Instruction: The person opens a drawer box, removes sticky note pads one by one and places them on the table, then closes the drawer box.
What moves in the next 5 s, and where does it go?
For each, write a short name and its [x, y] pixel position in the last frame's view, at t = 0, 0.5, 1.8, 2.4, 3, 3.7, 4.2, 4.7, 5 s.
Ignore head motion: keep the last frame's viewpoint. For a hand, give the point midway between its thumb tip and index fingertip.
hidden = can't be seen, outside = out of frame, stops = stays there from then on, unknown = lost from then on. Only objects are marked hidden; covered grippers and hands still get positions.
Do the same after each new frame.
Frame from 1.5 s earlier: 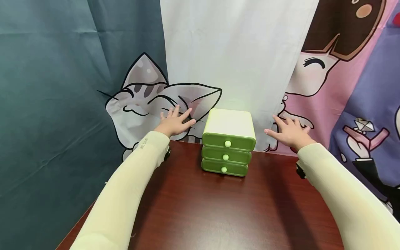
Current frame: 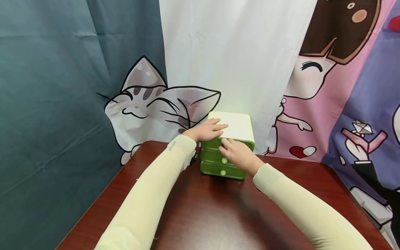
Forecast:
green drawer with round knob: [226, 145] [227, 146] [227, 148] [228, 150] [227, 152] [228, 157] [227, 161] [227, 167] [226, 168]
right hand: [225, 149] [225, 150] [223, 154] [223, 156] [224, 158] [223, 165] [223, 167] [223, 172] [223, 174]

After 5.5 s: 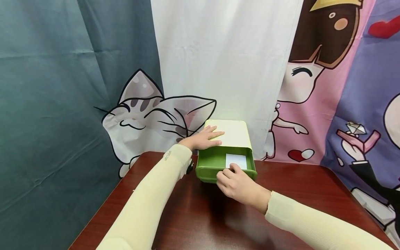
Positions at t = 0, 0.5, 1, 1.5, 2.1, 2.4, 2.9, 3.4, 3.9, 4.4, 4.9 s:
pale blue sticky note pad: [236, 161] [236, 161] [236, 161] [236, 161] [228, 157] [228, 157] [226, 155] [225, 151] [226, 148] [231, 141] [240, 133]
right hand: [222, 181] [222, 184] [226, 164] [235, 168] [240, 166] [239, 166] [239, 165] [241, 159] [245, 152] [251, 144] [259, 135]

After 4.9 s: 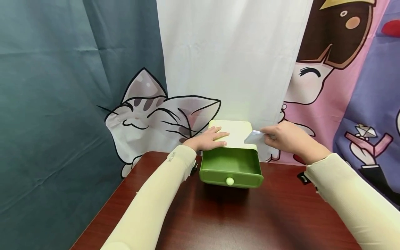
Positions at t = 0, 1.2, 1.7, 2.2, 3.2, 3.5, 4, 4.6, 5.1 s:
pale blue sticky note pad: [254, 138] [269, 159] [266, 171] [265, 180] [266, 178] stops
right hand: [266, 136] [277, 162] [271, 176] [270, 185] [268, 187] [267, 185] [266, 183] [269, 159] [254, 160]

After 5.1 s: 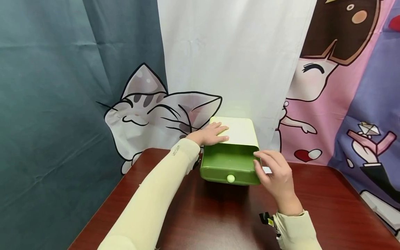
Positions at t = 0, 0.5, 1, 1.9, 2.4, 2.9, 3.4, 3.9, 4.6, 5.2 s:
green drawer with round knob: [231, 176] [231, 176] [231, 176] [231, 167] [231, 161] [232, 156] [231, 153] stops
right hand: [256, 158] [224, 177] [228, 180] [229, 171] [229, 164] [228, 160] [229, 156] [229, 155] [228, 155] [233, 158]

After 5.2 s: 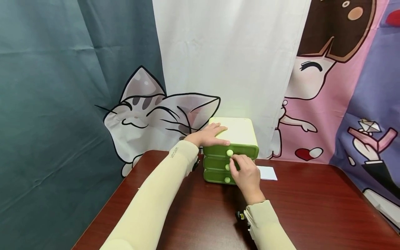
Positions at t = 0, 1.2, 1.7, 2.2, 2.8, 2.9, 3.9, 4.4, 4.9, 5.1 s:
green drawer with round knob: [228, 165] [228, 165] [229, 166] [229, 171] [229, 176] [229, 176] [229, 183] [229, 186] [227, 190] [227, 191]
right hand: [232, 159] [227, 168] [228, 169] [227, 175] [229, 180] [229, 181] [230, 188] [231, 191] [230, 196] [230, 197]

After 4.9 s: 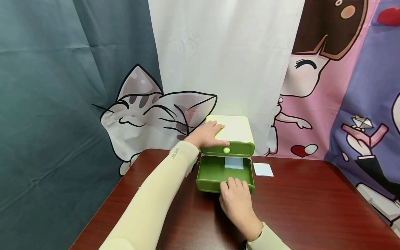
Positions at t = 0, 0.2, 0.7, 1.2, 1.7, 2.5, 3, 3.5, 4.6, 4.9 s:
pale blue sticky note pad: [234, 162] [234, 162] [234, 162] [234, 162] [234, 162] [231, 163] [231, 165] [231, 164] [246, 153] [262, 152]
right hand: [227, 192] [227, 194] [226, 197] [225, 198] [221, 185] [235, 172] [237, 172] [236, 172] [254, 150] [268, 148]

